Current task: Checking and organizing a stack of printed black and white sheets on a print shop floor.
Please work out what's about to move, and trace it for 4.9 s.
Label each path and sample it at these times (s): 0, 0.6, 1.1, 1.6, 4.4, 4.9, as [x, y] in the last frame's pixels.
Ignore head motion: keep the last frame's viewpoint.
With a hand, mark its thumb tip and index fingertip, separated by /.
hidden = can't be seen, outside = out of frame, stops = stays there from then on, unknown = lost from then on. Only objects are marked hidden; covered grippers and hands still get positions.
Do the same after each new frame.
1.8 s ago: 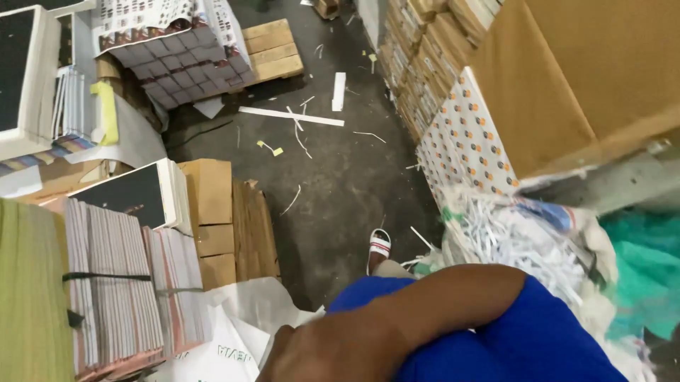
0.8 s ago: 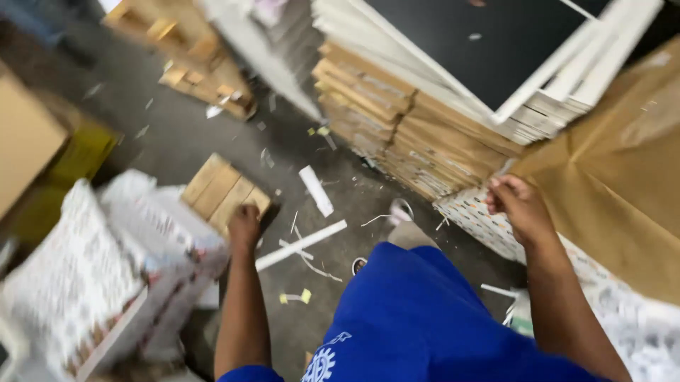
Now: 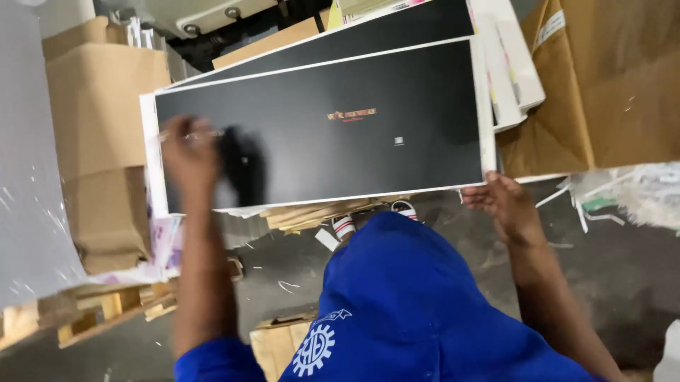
stack of black printed sheets with white borders: [319, 127] [328, 135] [343, 136] [324, 133] [333, 145] [343, 143]
left hand: [202, 124]/[189, 124] [368, 77]/[363, 86] [409, 145]/[401, 134] [404, 143]/[398, 133] [162, 199]/[168, 216] [166, 200]/[167, 222]
right hand: [488, 176]/[474, 180] [505, 186]/[493, 202] [531, 185]/[516, 202] [491, 177]/[486, 199] unknown

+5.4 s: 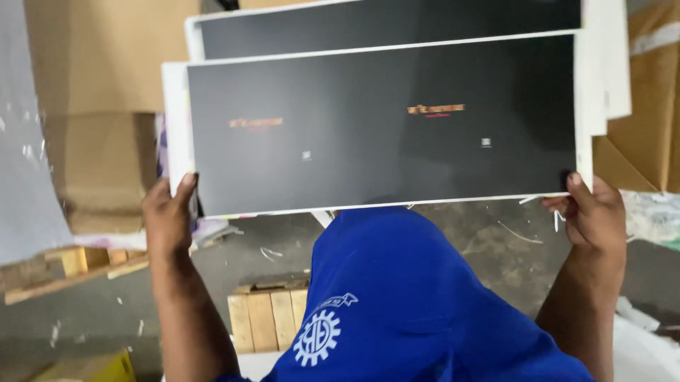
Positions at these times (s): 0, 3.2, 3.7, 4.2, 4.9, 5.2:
stack of black printed sheets with white borders: [380, 125] [345, 79] [363, 84] [388, 105] [377, 99] [381, 101]
left hand: [193, 177]/[194, 182] [269, 94]/[255, 84] [273, 89]/[258, 89] [276, 96]/[273, 99] [260, 76]/[243, 82] [267, 81]/[249, 92]

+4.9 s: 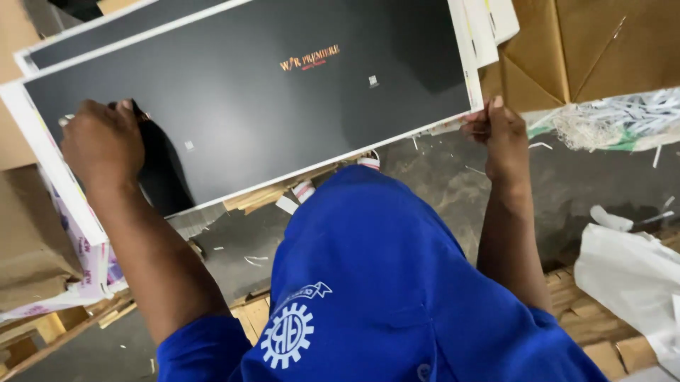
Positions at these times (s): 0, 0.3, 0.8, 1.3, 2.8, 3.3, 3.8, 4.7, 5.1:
stack of black printed sheets with white borders: [255, 101] [259, 102] [269, 100] [294, 110] outside [52, 1] [197, 63] [297, 117] [274, 106]
left hand: [127, 109]/[111, 119] [134, 113]/[117, 130] [191, 100]/[170, 110] [523, 146]/[523, 108] unknown
right hand: [500, 100]/[477, 112] [467, 100]/[458, 105] [463, 122]/[456, 125] [467, 161]/[472, 146] [364, 178]/[377, 111] [349, 117]/[342, 111] outside/[481, 7] [469, 84]/[480, 84] [491, 82]/[514, 78]

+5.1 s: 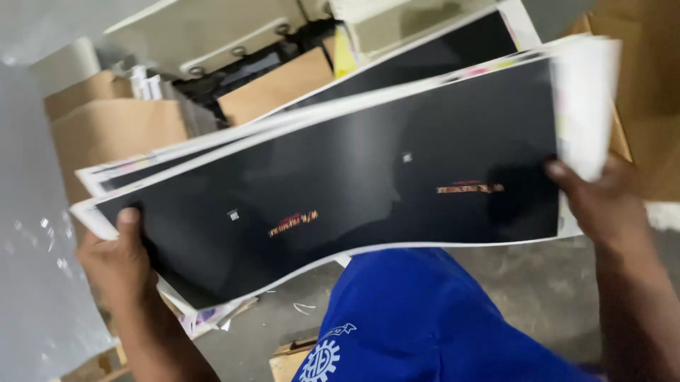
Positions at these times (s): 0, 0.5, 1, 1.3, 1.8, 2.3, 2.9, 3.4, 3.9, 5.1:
stack of black printed sheets with white borders: [345, 186] [330, 145] [334, 156] [335, 156] [340, 151] [352, 193] [323, 167] [347, 190] [343, 180] [369, 169]
left hand: [136, 207]/[137, 216] [121, 267]/[104, 234] [53, 263]/[44, 225] [100, 259]/[85, 238] [56, 315]/[92, 263] [64, 325]/[74, 261] [127, 255]/[153, 241] [199, 198]/[179, 219] [477, 64]/[459, 77] [474, 60]/[458, 77]
right hand: [544, 167]/[568, 162] [560, 101]/[574, 75] [633, 116]/[608, 47] [626, 73]/[631, 33] outside/[670, 47] outside/[660, 54] [547, 126]/[550, 116] [501, 143]/[510, 145] [502, 140]/[523, 145] [540, 200]/[551, 231]

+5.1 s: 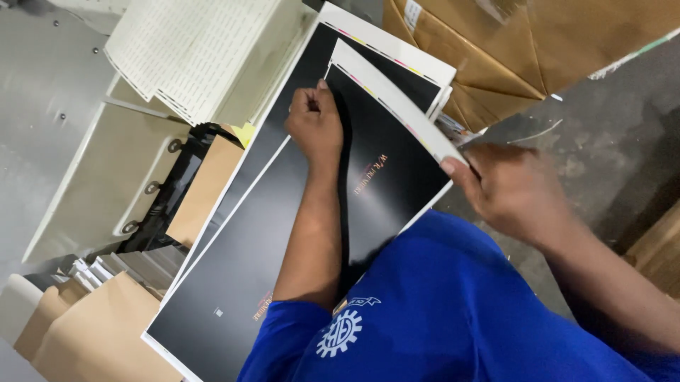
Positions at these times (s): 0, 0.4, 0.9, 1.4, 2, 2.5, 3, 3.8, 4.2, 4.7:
stack of black printed sheets with white borders: [297, 233] [303, 231] [298, 239] [302, 226] [288, 234] [288, 236] [286, 244] [276, 260] [272, 278] [270, 283]
left hand: [320, 81]/[320, 100] [319, 81]/[321, 101] [294, 67]/[306, 95] [336, 101]/[309, 99] [334, 108]/[311, 104] [330, 113]/[312, 97] [291, 156]/[273, 121] [312, 149]/[299, 150] [313, 152]/[299, 152] [313, 156]/[301, 159]
right hand: [453, 164]/[484, 181] [466, 141]/[470, 148] [435, 214]/[466, 207] [428, 243]/[450, 204] [428, 248]/[443, 203] [427, 247]/[446, 201] [451, 237]/[437, 209] [430, 256]/[435, 213] [421, 258]/[435, 216] [423, 269]/[430, 224]

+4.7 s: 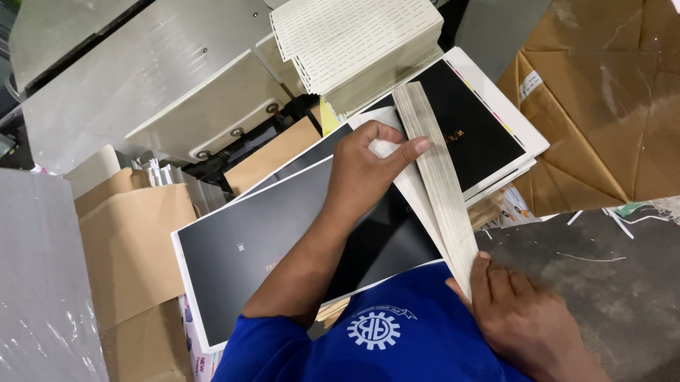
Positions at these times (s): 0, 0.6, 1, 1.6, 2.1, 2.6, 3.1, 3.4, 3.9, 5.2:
left hand: [418, 144]/[401, 145] [416, 146]/[399, 150] [415, 145]/[397, 150] [403, 143]/[386, 118] [415, 146]/[397, 147] [415, 145]/[395, 147] [416, 145]/[396, 146] [418, 146]/[396, 146] [415, 144]/[397, 147] [417, 140]/[397, 142]
right hand: [457, 291]/[482, 254] [459, 291]/[484, 252] [458, 286]/[486, 252] [460, 287]/[489, 254] [458, 293]/[485, 254] [458, 286]/[486, 253] [459, 285]/[487, 253] [458, 288]/[487, 254] [458, 289]/[485, 253] [472, 290]/[483, 252]

